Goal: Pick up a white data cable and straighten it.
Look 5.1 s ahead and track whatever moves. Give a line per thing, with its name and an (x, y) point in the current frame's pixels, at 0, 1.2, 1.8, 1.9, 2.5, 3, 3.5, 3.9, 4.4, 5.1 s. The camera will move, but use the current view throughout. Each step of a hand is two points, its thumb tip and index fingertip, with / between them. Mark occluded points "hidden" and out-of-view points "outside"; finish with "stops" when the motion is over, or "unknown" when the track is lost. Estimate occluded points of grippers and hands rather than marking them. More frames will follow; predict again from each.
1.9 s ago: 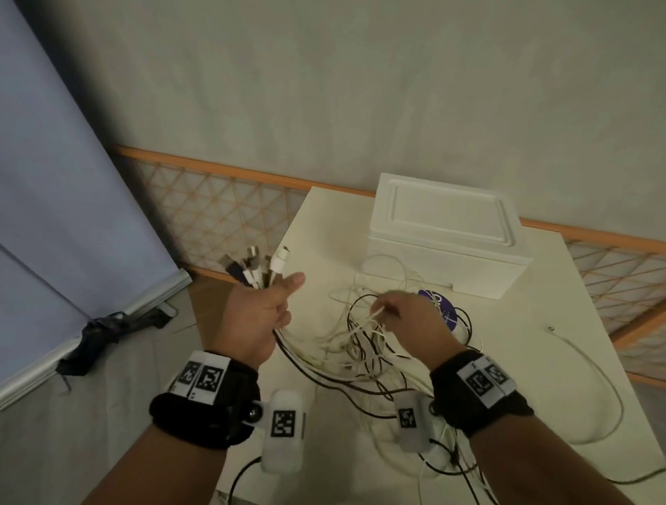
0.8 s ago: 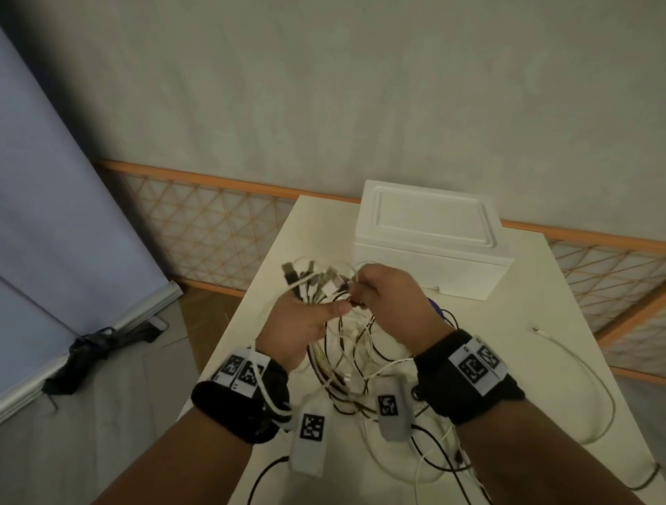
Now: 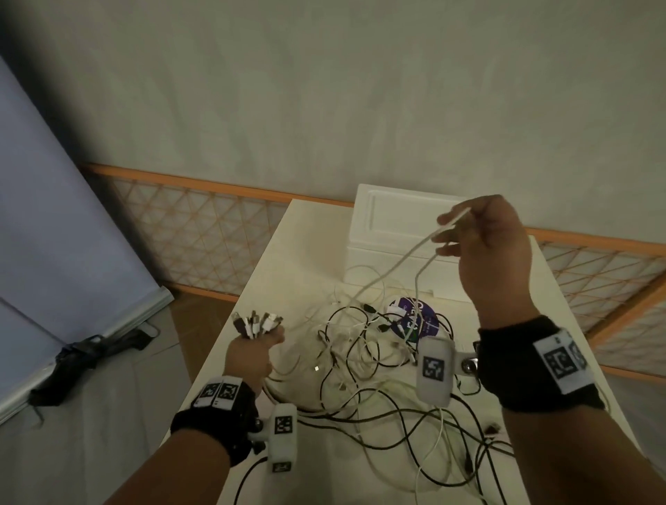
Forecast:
bundle of black and white data cables: (286, 408) (303, 418) (339, 396) (351, 387) (317, 409) (324, 483) (349, 418) (377, 395) (381, 395) (371, 412)
white data cable: (421, 245) (467, 266) hidden hidden hidden hidden hidden hidden hidden hidden
white data cable: hidden hidden hidden hidden hidden (374, 416) (354, 369) (390, 381) (369, 352) (361, 369)
left hand: (280, 332)/(281, 335) (302, 352)/(297, 360) (309, 313)/(312, 348) (327, 309)/(333, 356) (223, 335)/(223, 372) (291, 389)/(289, 415) (335, 344)/(350, 348) (353, 311)/(362, 312) (345, 313)/(352, 319) (332, 332)/(340, 340)
right hand: (464, 217)/(453, 211) (513, 227)/(504, 220) (382, 384)/(387, 330) (340, 430)/(340, 368) (464, 409)/(471, 415) (386, 419)/(401, 417) (377, 381)/(362, 379) (420, 418)/(416, 418) (387, 354)/(373, 356) (368, 370)/(359, 368)

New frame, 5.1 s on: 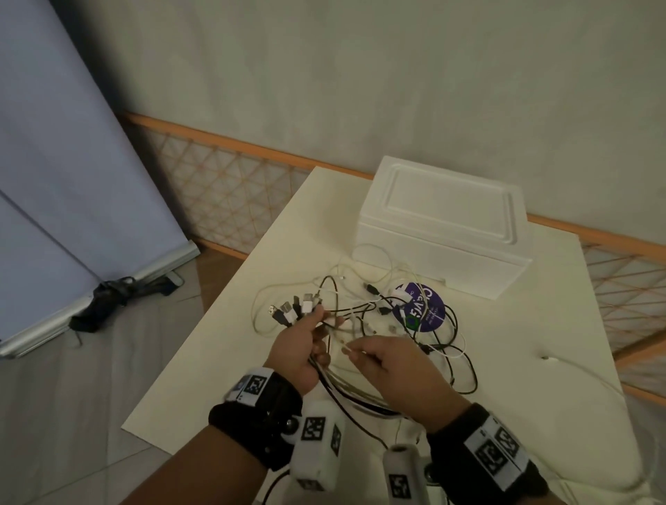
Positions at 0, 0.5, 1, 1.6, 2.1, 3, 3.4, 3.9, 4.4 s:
bundle of black and white data cables: (349, 393) (343, 402) (353, 393) (350, 383) (321, 395) (275, 397) (287, 399) (289, 407) (306, 380)
white data cable: (346, 349) (378, 322) (348, 340) (348, 358) (371, 360) (481, 387) (493, 417) (500, 403) hidden
left hand: (323, 307)/(329, 316) (317, 335)/(306, 335) (348, 320)/(343, 331) (328, 305)/(335, 321) (253, 305)/(242, 329) (188, 316)/(172, 346) (201, 322)/(183, 349) (233, 324)/(214, 335) (277, 292)/(272, 332)
right hand: (347, 351)/(340, 348) (384, 325)/(371, 320) (354, 348)/(339, 333) (358, 361)/(349, 351) (450, 356)/(450, 357) (641, 361)/(614, 369) (589, 342)/(563, 384) outside (340, 410)/(340, 395)

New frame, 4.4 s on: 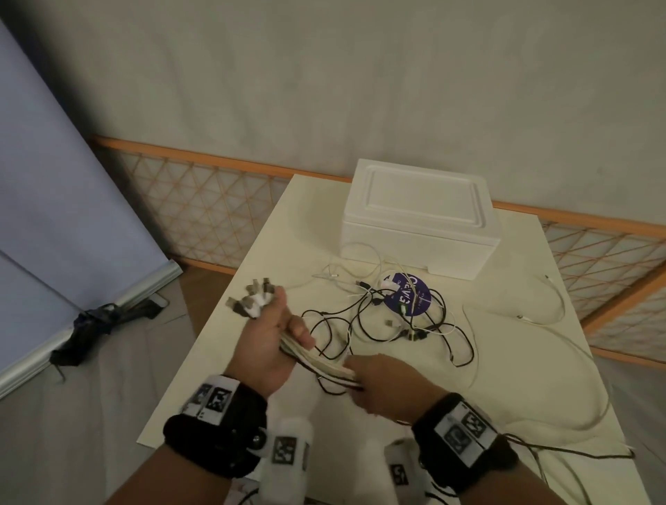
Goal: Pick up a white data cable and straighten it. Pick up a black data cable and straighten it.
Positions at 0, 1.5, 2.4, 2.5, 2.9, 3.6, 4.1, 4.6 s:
bundle of black and white data cables: (317, 364) (318, 369) (331, 364) (339, 373) (339, 370) (354, 380) (337, 375) (329, 370)
black data cable: (331, 335) (327, 353) (389, 380) (368, 373) (346, 346) (362, 340) (330, 308) (337, 340)
left hand: (283, 287)/(284, 322) (293, 302)/(305, 300) (283, 290)/(292, 287) (298, 296)/(306, 293) (308, 299)/(317, 298) (315, 293)/(328, 300) (310, 302)/(325, 313) (253, 306)/(266, 328)
right hand: (350, 389)/(348, 376) (355, 374)/(356, 373) (467, 399)/(467, 392) (427, 354)/(426, 351) (372, 355)/(360, 356) (391, 347)/(378, 326) (324, 311)/(331, 320) (365, 341)/(374, 348)

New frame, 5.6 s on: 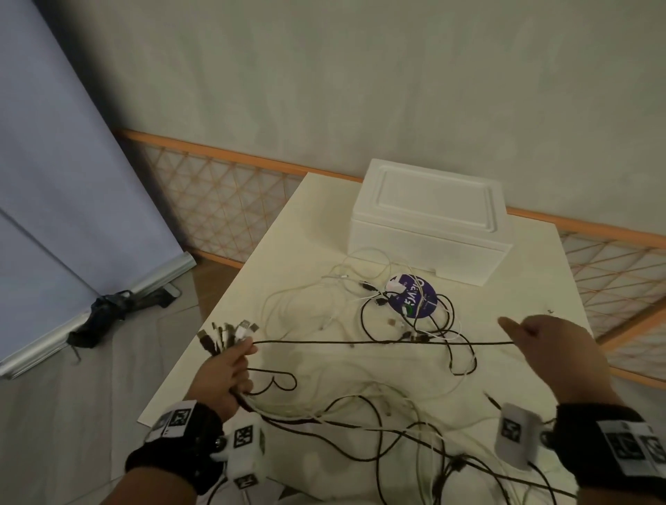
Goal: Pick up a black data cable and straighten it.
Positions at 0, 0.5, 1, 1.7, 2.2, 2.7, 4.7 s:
bundle of black and white data cables: (302, 420) (325, 405) (312, 378) (322, 367) (334, 367) (324, 368) (314, 373)
black data cable: (380, 343) (351, 356) hidden hidden hidden hidden hidden
left hand: (251, 339)/(255, 351) (280, 305)/(276, 341) (226, 298)/(222, 334) (213, 298)/(207, 330) (203, 301)/(196, 324) (209, 294)/(201, 319) (210, 290)/(199, 322)
right hand: (503, 318)/(530, 353) (396, 356)/(416, 325) (397, 397)/(396, 388) (483, 394)/(506, 404) (546, 394)/(548, 379) (538, 386)/(546, 390) (546, 336)/(568, 314)

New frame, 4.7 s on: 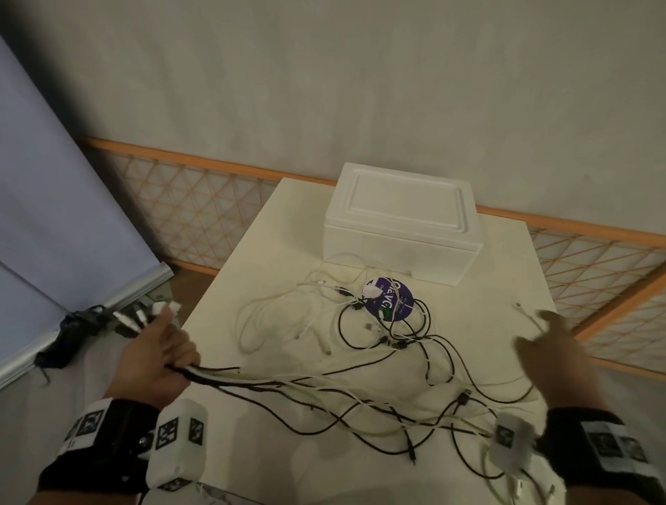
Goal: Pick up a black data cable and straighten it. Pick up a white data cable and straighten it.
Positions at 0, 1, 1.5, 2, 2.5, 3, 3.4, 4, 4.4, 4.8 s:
bundle of black and white data cables: (286, 385) (311, 365) (323, 421) (267, 404) (287, 378) (299, 358) (300, 366) (302, 364) (316, 387) (302, 396)
white data cable: (273, 318) (273, 318) (273, 318) (273, 318) (292, 333) (318, 341) (309, 314) (323, 352) (369, 371) (341, 343)
left hand: (174, 306)/(161, 341) (187, 287)/(171, 326) (252, 355)/(235, 367) (242, 338)/(239, 359) (258, 320)/(262, 325) (249, 296)/(257, 295) (260, 294)/(266, 295) (282, 296)/(284, 294) (300, 315)/(303, 322) (309, 319)/(307, 332)
right hand: (515, 335)/(535, 311) (488, 378)/(478, 379) (485, 428)/(466, 387) (276, 352)/(265, 339) (290, 351)/(296, 350) (380, 356)/(383, 361) (424, 356)/(417, 347) (331, 390)/(368, 389) (380, 360)/(409, 368) (377, 332)/(369, 300)

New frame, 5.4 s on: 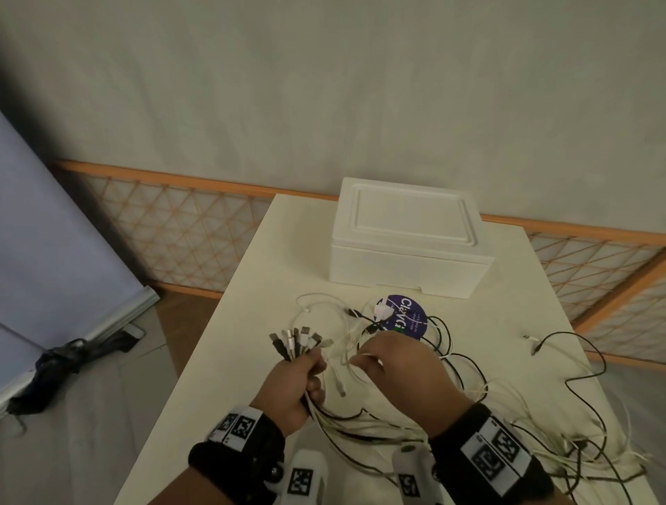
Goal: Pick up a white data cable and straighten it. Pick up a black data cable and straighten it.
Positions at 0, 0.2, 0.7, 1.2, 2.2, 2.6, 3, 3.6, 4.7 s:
bundle of black and white data cables: (338, 427) (337, 426) (336, 410) (327, 401) (296, 420) (313, 388) (312, 400) (320, 434) (309, 430)
white data cable: (349, 361) (337, 363) (364, 410) (343, 392) (415, 397) hidden hidden hidden hidden
black data cable: (441, 338) (441, 338) (441, 338) (441, 338) (441, 338) (441, 338) (441, 338) (441, 338) (389, 365)
left hand: (322, 350)/(323, 358) (325, 348)/(324, 363) (301, 331)/(303, 332) (298, 318)/(301, 336) (188, 349)/(178, 376) (302, 312)/(284, 339) (190, 329)/(173, 351) (200, 369)/(186, 393) (268, 349)/(269, 354)
right hand: (350, 358)/(357, 361) (344, 361)/(342, 365) (420, 431)/(445, 435) (365, 395)/(357, 394) (570, 360)/(584, 392) (311, 442)/(312, 365) (475, 424)/(474, 423) (515, 503)/(515, 448) (412, 338)/(403, 336)

